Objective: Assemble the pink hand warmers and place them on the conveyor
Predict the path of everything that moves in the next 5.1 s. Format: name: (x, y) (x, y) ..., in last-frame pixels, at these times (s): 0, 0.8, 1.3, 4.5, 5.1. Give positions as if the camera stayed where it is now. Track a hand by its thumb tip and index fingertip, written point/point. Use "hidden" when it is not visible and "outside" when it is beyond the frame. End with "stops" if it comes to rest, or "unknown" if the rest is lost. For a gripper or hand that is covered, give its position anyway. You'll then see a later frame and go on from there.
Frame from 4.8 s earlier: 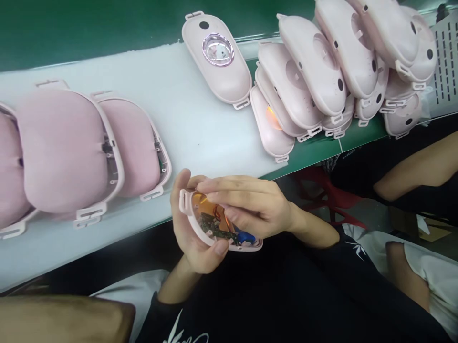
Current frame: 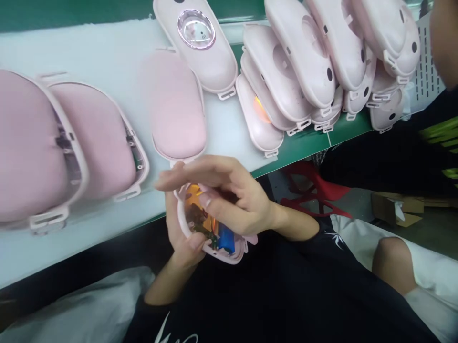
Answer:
pink hand warmer: (213, 224) (234, 246) (247, 239) hidden hidden
pink hand warmer: (177, 105) (177, 105) (177, 105) (186, 210) (201, 208)
right hand: (197, 210)/(167, 183) (191, 213)/(193, 221) (232, 202)/(235, 237) (210, 241)/(178, 191) (215, 194)/(178, 169)

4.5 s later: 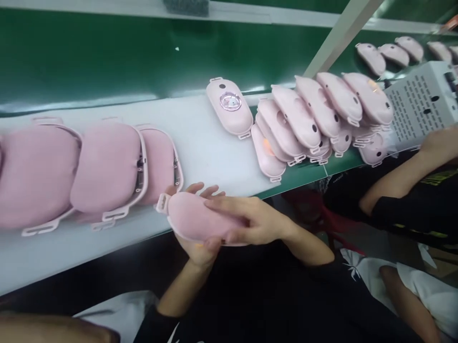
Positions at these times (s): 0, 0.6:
pink hand warmer: (204, 219) (215, 220)
left hand: (213, 238)/(171, 183) (228, 241)/(196, 189)
right hand: (222, 244)/(203, 202) (229, 207)/(207, 185)

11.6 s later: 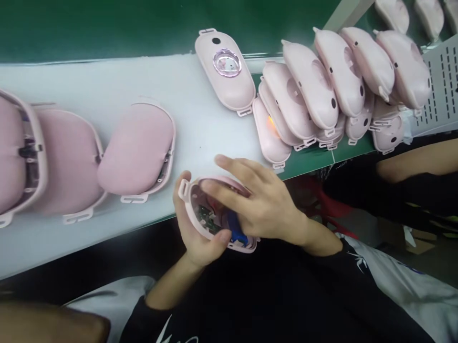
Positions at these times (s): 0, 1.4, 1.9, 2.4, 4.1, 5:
pink hand warmer: (218, 214) hidden (267, 237) (278, 208) hidden hidden
right hand: (231, 201)/(207, 181) (233, 183)/(213, 190) (263, 158)/(242, 208) (336, 150)/(278, 178) (238, 233)/(236, 232) (308, 280)/(305, 277)

